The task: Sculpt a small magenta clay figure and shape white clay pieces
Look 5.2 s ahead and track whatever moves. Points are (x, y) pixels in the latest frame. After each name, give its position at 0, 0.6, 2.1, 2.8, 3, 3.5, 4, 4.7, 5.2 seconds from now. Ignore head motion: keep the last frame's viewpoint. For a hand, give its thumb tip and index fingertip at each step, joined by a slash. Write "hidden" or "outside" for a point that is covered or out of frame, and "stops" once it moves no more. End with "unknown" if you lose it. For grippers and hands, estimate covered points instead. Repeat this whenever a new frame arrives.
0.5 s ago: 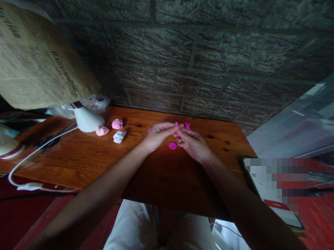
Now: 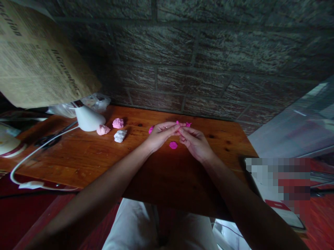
magenta clay stick: (178, 126) (178, 128) (179, 128) (178, 131) (177, 132) (183, 133) (188, 131) (187, 130) (185, 131)
left hand: (180, 127)/(183, 125) (178, 126)/(180, 124) (180, 129)/(180, 124) (180, 129)/(181, 127) (181, 130)/(182, 129) (180, 129)/(180, 128) (178, 126)/(176, 129) (179, 128)/(178, 129) (183, 136)/(183, 131)
right hand: (179, 131)/(177, 129) (179, 131)/(177, 130) (177, 134)/(174, 136) (174, 137)/(171, 137) (173, 139)/(172, 135) (184, 133)/(182, 130) (190, 130)/(188, 127) (188, 130)/(187, 127) (185, 128)/(186, 126)

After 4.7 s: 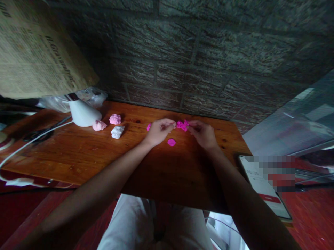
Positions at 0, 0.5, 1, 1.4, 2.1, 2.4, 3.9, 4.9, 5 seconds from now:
left hand: (178, 125)/(177, 126) (182, 133)/(182, 128) (183, 131)/(182, 128) (183, 131)/(183, 132) (184, 132)/(184, 133) stops

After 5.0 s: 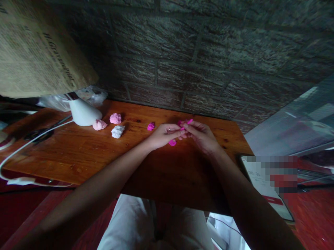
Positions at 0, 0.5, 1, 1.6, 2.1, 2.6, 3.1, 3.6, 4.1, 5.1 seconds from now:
magenta clay stick: (187, 124) (188, 123) (188, 123) (176, 134) stops
left hand: (186, 134)/(186, 135) (186, 132)/(186, 135) (186, 132)/(186, 133) (170, 135)/(170, 133) (172, 145)/(173, 136) (174, 146)/(174, 138) (172, 146)/(173, 137) (173, 144)/(173, 134) stops
right hand: (184, 127)/(181, 126) (183, 127)/(182, 127) (185, 127)/(183, 126) (173, 138)/(172, 139) (172, 141)/(172, 142) stops

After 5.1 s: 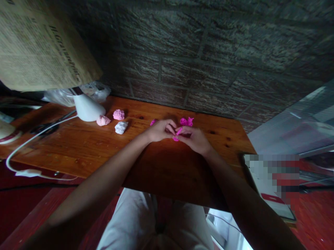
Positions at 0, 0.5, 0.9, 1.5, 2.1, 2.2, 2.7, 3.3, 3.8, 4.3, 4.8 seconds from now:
left hand: (177, 139)/(176, 130) (176, 139)/(175, 131) (176, 139)/(174, 129) (175, 136)/(175, 127) (178, 140)/(177, 130) (179, 140)/(178, 132) (179, 140)/(178, 134) (177, 138)/(175, 133) (178, 140)/(177, 133) (177, 141)/(178, 141) (179, 149)/(180, 141)
right hand: (174, 138)/(175, 136) (175, 138)/(175, 136) (174, 138)/(176, 139) (174, 138)/(175, 137) (183, 136)/(180, 135) (183, 136)/(179, 135) (181, 138)/(178, 137) (179, 139)/(177, 137) (177, 139)/(176, 139) stops

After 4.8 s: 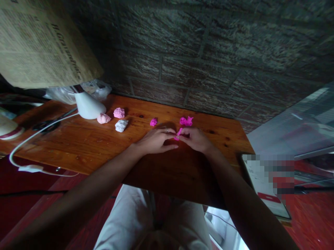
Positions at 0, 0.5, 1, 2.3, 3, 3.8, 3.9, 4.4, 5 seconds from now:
magenta clay lump: (153, 122) (153, 122) (153, 122) (153, 122) (153, 122) (157, 120) (161, 119) (161, 120) (162, 123)
left hand: (177, 148)/(179, 140) (177, 149)/(179, 139) (180, 150)/(179, 140) (184, 133)/(182, 131) (183, 132)/(183, 131) (159, 124)/(160, 120) (163, 124)/(163, 116) (163, 124)/(165, 118) (174, 139)/(176, 134)
right hand: (175, 137)/(177, 140) (177, 137)/(176, 138) (177, 138)/(177, 139) (176, 138)/(175, 138) (176, 139)/(175, 138) (185, 135)/(184, 131) (188, 132)/(186, 129) (176, 139)/(175, 134) (181, 138)/(179, 135)

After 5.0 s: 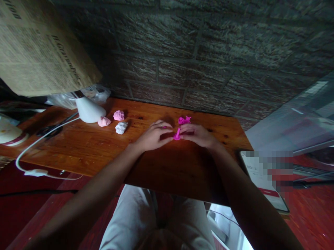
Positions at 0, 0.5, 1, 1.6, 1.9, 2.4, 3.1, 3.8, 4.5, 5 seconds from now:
magenta clay stick: (178, 132) (179, 133) (180, 134) (178, 136) (180, 134) (176, 126) (175, 124) (176, 133) stops
magenta clay disc: (177, 138) (178, 138) (178, 138) (176, 130) (176, 129) (178, 130) (176, 131) (177, 137) stops
magenta clay lump: (161, 123) (161, 125) (161, 125) (161, 125) (161, 125) (161, 125) (161, 125) (161, 125) (162, 124) (171, 119)
left hand: (173, 139)/(175, 134) (177, 153)/(180, 140) (177, 144)/(179, 136) (177, 135)/(178, 133) (177, 132)/(178, 130) (176, 131)/(178, 127) (175, 130)/(174, 126) (175, 137)/(177, 138) (163, 127)/(165, 123) (171, 124)/(171, 115)
right hand: (179, 137)/(178, 134) (178, 135)/(179, 137) (181, 138)/(178, 139) (181, 133)/(177, 133) (178, 128)/(176, 132) (177, 127)/(175, 132) (176, 128)/(176, 128) (177, 137)/(175, 138) (184, 133)/(180, 133) (178, 124)/(175, 114)

